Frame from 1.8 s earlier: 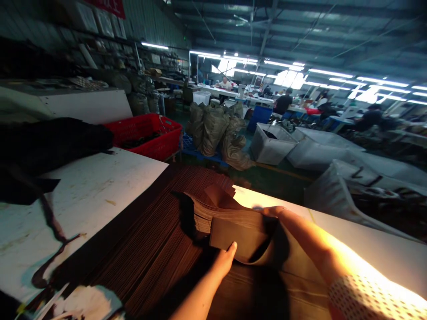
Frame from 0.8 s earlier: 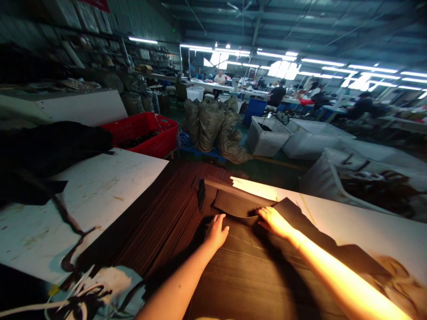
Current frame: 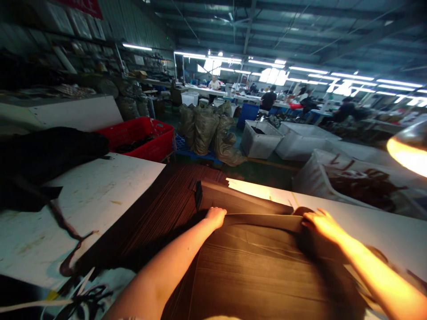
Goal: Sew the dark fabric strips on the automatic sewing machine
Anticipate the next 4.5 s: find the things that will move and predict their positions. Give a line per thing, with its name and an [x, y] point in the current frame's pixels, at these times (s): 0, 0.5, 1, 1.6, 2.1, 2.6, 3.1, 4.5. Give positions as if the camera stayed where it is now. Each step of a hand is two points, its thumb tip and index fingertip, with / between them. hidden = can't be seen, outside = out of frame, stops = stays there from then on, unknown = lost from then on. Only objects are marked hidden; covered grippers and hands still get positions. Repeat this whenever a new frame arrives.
stack of dark brown fabric strips: [260, 216] [249, 214] [250, 218] [244, 211] [243, 209] [246, 209] stops
left hand: [223, 217]/[225, 219] [206, 210]/[207, 200] [214, 220]/[211, 214] [203, 212]/[201, 208] [202, 215]/[199, 206] stops
right hand: [304, 222]/[302, 222] [288, 217]/[282, 211] [283, 225]/[281, 219] [247, 210]/[246, 205] [211, 188]/[207, 188] [212, 188]/[209, 188] [213, 188]/[208, 188] [209, 188]/[211, 191]

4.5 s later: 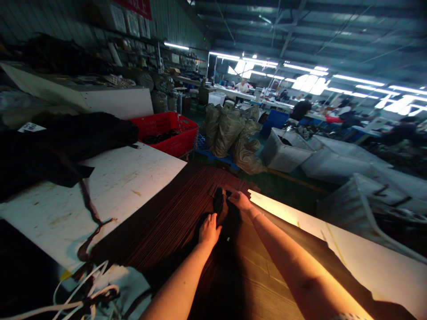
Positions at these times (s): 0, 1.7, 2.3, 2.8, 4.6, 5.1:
stack of dark brown fabric strips: [274, 231] [271, 231] [297, 254] [282, 279] [274, 268] [274, 268]
left hand: [219, 227]/[216, 215] [227, 229]/[222, 214] [244, 223]/[237, 212] [232, 240]/[224, 225] [262, 269]/[263, 257] [302, 319]/[302, 299]
right hand: [230, 198]/[231, 201] [337, 290]/[336, 274] [402, 318]/[409, 300] outside/[391, 315] unknown

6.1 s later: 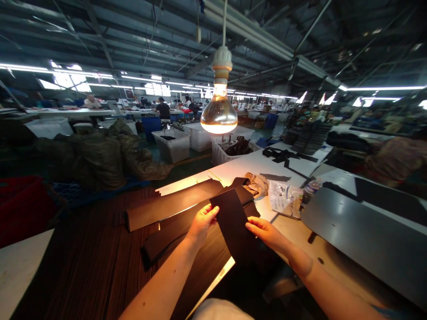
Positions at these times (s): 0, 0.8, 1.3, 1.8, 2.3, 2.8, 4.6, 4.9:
stack of dark brown fabric strips: [185, 228] [185, 228] [185, 228] [185, 228] [185, 228] [210, 208] [198, 221] [198, 221]
wide dark brown fabric strip: [236, 229] [206, 238] [192, 223] [211, 203] [211, 203] hidden hidden hidden
wide dark brown fabric strip: hidden hidden hidden hidden hidden hidden [257, 161] [290, 153]
right hand: [245, 225]/[243, 229] [258, 244]/[251, 243] [231, 207]/[224, 201] [232, 205]/[227, 203] [221, 185]/[216, 183] [212, 202]/[209, 197] [269, 154]/[269, 153] [311, 152]/[312, 148]

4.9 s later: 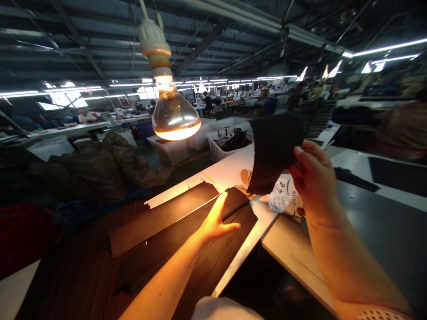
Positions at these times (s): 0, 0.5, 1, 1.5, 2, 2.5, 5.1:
wide dark brown fabric strip: [270, 153] [235, 244] [178, 229] [204, 212] [204, 212] [204, 212] hidden
left hand: [238, 225]/[225, 194] [204, 276]/[210, 269] [146, 243]/[148, 240] [217, 221]/[216, 207] [215, 210]/[212, 199] [219, 206]/[218, 197] [333, 197]/[328, 180]
right hand: [296, 150]/[297, 144] [284, 189]/[291, 188] [227, 195]/[233, 198] [243, 220]/[242, 217] [278, 286]/[273, 283] outside outside/[422, 42]

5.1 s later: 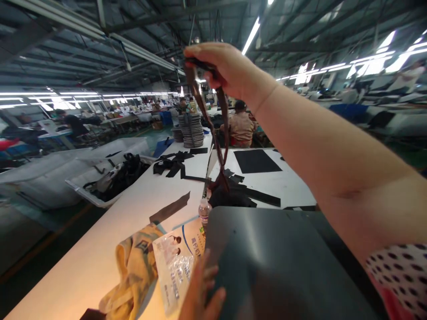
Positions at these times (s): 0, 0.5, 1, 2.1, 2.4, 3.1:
narrow brown fabric tie: [217, 133] [164, 223] [154, 237] stops
left hand: [215, 281]/[202, 248] [141, 181]/[144, 181] [207, 257]/[212, 244] outside/[267, 315] outside/[264, 314] [254, 302]/[255, 274]
right hand: [199, 47]/[186, 59] [129, 159]/[140, 167] outside unknown

